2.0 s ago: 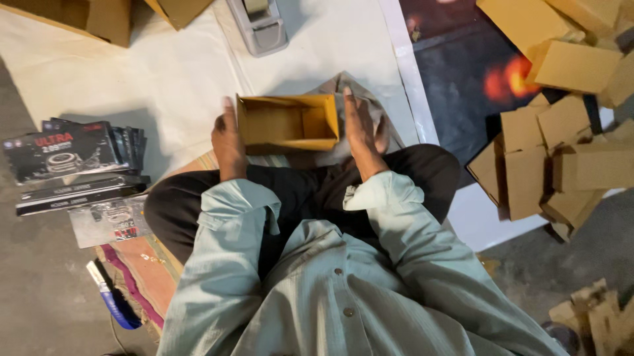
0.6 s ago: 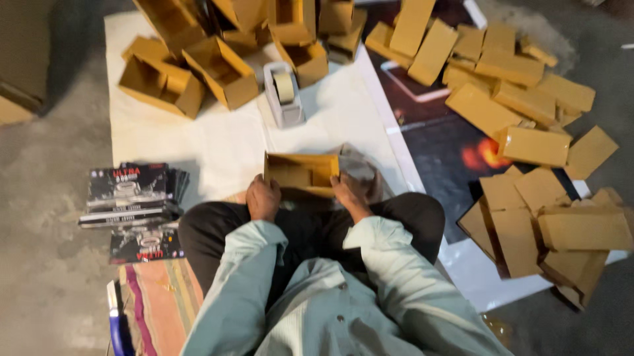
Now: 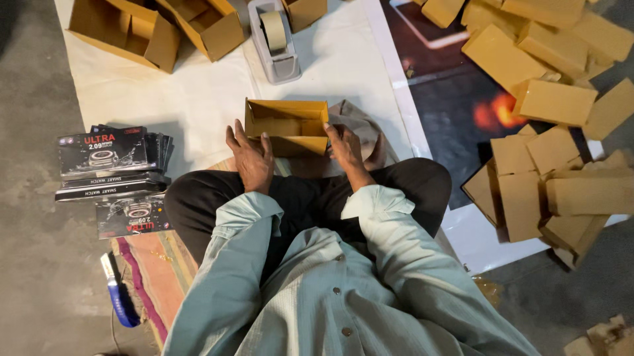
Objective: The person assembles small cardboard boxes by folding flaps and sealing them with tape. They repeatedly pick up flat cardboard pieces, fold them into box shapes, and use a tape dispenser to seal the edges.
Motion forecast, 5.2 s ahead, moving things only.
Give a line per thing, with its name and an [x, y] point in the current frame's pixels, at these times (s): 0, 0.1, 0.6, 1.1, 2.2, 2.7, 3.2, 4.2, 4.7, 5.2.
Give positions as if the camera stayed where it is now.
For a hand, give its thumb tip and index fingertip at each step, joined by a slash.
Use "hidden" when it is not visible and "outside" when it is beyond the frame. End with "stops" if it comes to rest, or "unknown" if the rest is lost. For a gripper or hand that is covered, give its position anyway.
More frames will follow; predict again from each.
open brown cardboard box: [286, 128] [287, 128] [290, 125] [295, 117] [153, 9] hidden hidden hidden hidden hidden
left hand: [265, 134]/[235, 119] [266, 136]/[240, 122] [264, 134]/[240, 120] [261, 148]/[252, 139] [302, 165]/[300, 163] [296, 155]/[294, 157] [309, 162]/[296, 164] [312, 161]/[296, 168] [327, 167]/[305, 176] [351, 181]/[344, 166]
right hand: [327, 125]/[328, 129] [326, 126]/[327, 132] [322, 129]/[326, 139] [346, 133]/[340, 132] [222, 8]/[218, 20] [317, 157]/[311, 149] [420, 147]/[428, 143] [416, 146]/[427, 142] [423, 153]/[432, 150] [424, 151]/[431, 151]

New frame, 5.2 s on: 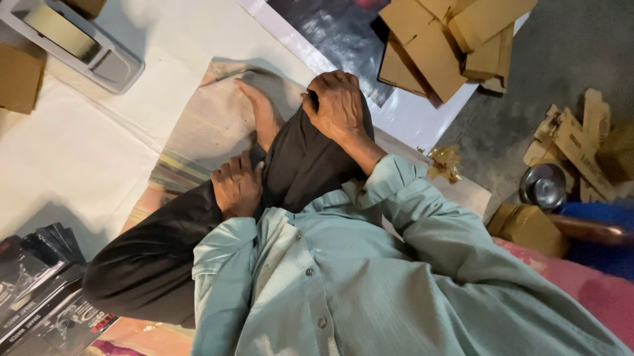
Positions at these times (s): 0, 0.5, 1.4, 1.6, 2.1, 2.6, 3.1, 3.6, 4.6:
folding brown cardboard box: [424, 45] [424, 45] [411, 40] [401, 7] [209, 169] [197, 177] [186, 161] [191, 134] [181, 124]
left hand: [262, 164]/[245, 154] [259, 155]/[238, 168] [254, 155]/[235, 170] [253, 153]/[234, 167] [100, 194]/[104, 146] [164, 162]/[120, 164] [94, 181]/[69, 179] [147, 175]/[144, 168] [168, 146]/[139, 143]
right hand: [305, 96]/[313, 92] [331, 74]/[327, 71] [428, 28]/[425, 20] outside [238, 134]/[228, 122] [244, 240]/[209, 189] [243, 141]/[228, 131] [218, 87]/[225, 78] [223, 100]/[225, 87]

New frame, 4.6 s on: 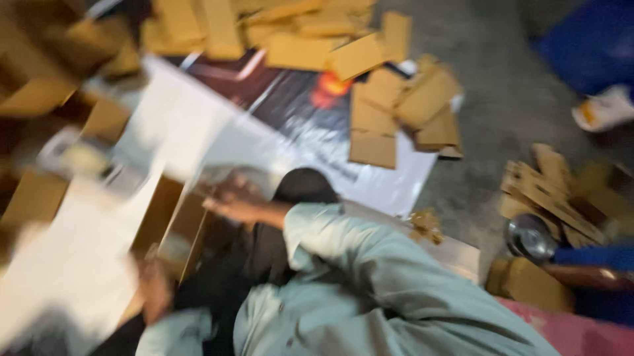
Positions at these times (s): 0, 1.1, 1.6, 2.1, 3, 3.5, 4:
folding brown cardboard box: [173, 229] [163, 245] [166, 239] [168, 240] [174, 234] [190, 229] [186, 233]
left hand: [160, 251]/[133, 251] [102, 281]/[94, 269] [146, 261]/[109, 257] [132, 258]/[116, 248] [156, 249]/[113, 247] [189, 237]/[151, 228] [211, 250]/[184, 236]
right hand: [210, 205]/[212, 194] [191, 202]/[193, 200] [206, 216]/[185, 180] [191, 210]/[186, 194] [195, 210]/[193, 186] [202, 224]/[201, 183] [213, 212]/[211, 191]

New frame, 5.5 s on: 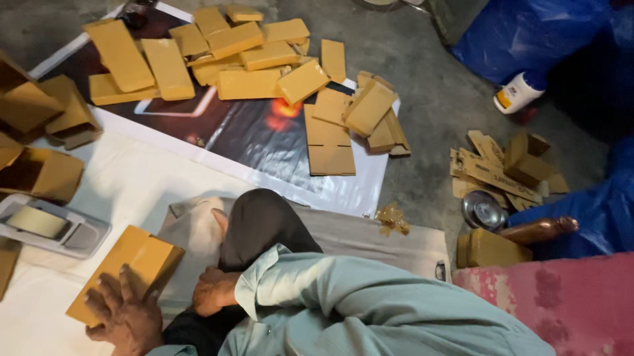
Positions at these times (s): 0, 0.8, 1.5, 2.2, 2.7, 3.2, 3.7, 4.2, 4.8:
folding brown cardboard box: [127, 277] [134, 271] [139, 265] [132, 275] [125, 281] [111, 287] [102, 297] stops
strip of clear tape: hidden hidden hidden hidden hidden hidden [71, 239] [73, 243] [108, 266]
left hand: [157, 290]/[123, 266] [132, 285]/[99, 287] [127, 282]/[88, 296] [121, 287]/[78, 304] [102, 283]/[71, 280] [104, 264]/[90, 267] [95, 269]/[88, 255] [101, 271]/[90, 253] [59, 276]/[86, 252]
right hand: [206, 305]/[209, 304] [157, 260]/[142, 235] [166, 268]/[155, 228] [167, 272]/[149, 231] [163, 289]/[139, 241] [135, 255]/[120, 236] [66, 232]/[85, 234] [62, 235]/[75, 234] [106, 258]/[117, 239]

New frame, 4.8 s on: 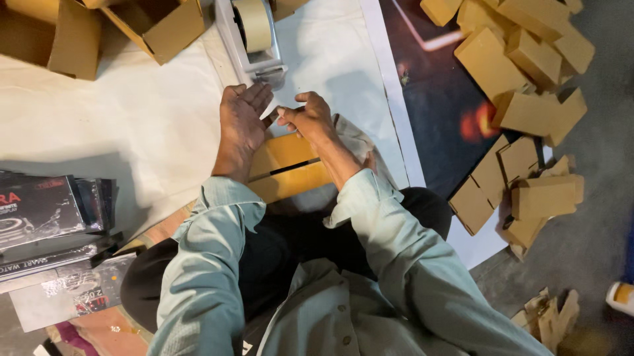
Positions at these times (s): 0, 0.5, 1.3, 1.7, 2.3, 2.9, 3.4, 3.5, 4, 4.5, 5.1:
folding brown cardboard box: [285, 168] [285, 168] [285, 168] [285, 182] [265, 188] [261, 186] [255, 175] [254, 177] [256, 177] [252, 173] [258, 176]
strip of clear tape: [271, 116] [272, 119] [297, 127] [319, 194] [304, 215] [296, 180] [285, 165] [285, 166] [277, 175] [271, 170] [285, 178]
left hand: [239, 87]/[263, 82] [275, 81]/[273, 89] [288, 99]/[286, 91] [318, 228]/[313, 205] [277, 233]/[270, 214] [259, 194]/[252, 179] [253, 188]/[242, 174] [252, 186]/[243, 174] [249, 187]/[238, 174] [249, 183]/[236, 171] [246, 180]/[197, 182]
right hand: [282, 112]/[296, 100] [281, 116]/[293, 110] [303, 133]/[301, 127] [317, 203]/[311, 196] [305, 215]/[300, 210] [298, 172]/[308, 150] [290, 163]/[303, 145] [289, 163]/[303, 146] [286, 167]/[301, 153] [290, 145]/[297, 152] [312, 169]/[322, 152]

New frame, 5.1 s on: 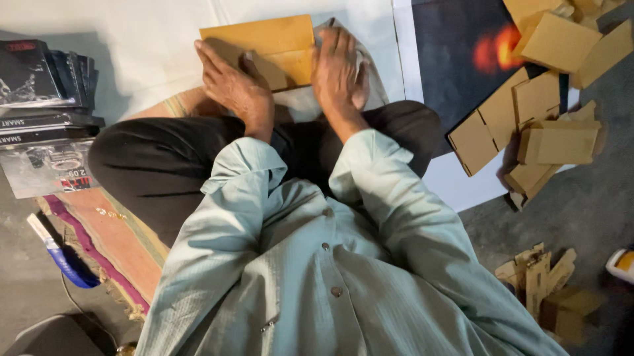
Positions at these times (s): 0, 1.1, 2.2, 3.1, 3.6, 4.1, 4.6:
folding brown cardboard box: [258, 55] [259, 56] [274, 54] [271, 54] [285, 70] [313, 109] [366, 93]
strip of clear tape: [282, 55] [268, 56] hidden hidden [295, 67] hidden hidden
left hand: [244, 52]/[195, 41] [215, 42]/[210, 45] [224, 38]/[230, 39] [217, 38]/[226, 45] [219, 44]/[245, 46] [320, 138]/[326, 122] [372, 170]/[384, 151]
right hand: [310, 52]/[320, 30] [269, 113]/[281, 59] [256, 116]/[271, 52] [252, 98]/[269, 41] [346, 62]/[348, 61] [384, 91]/[381, 77] [385, 119]/[415, 89]

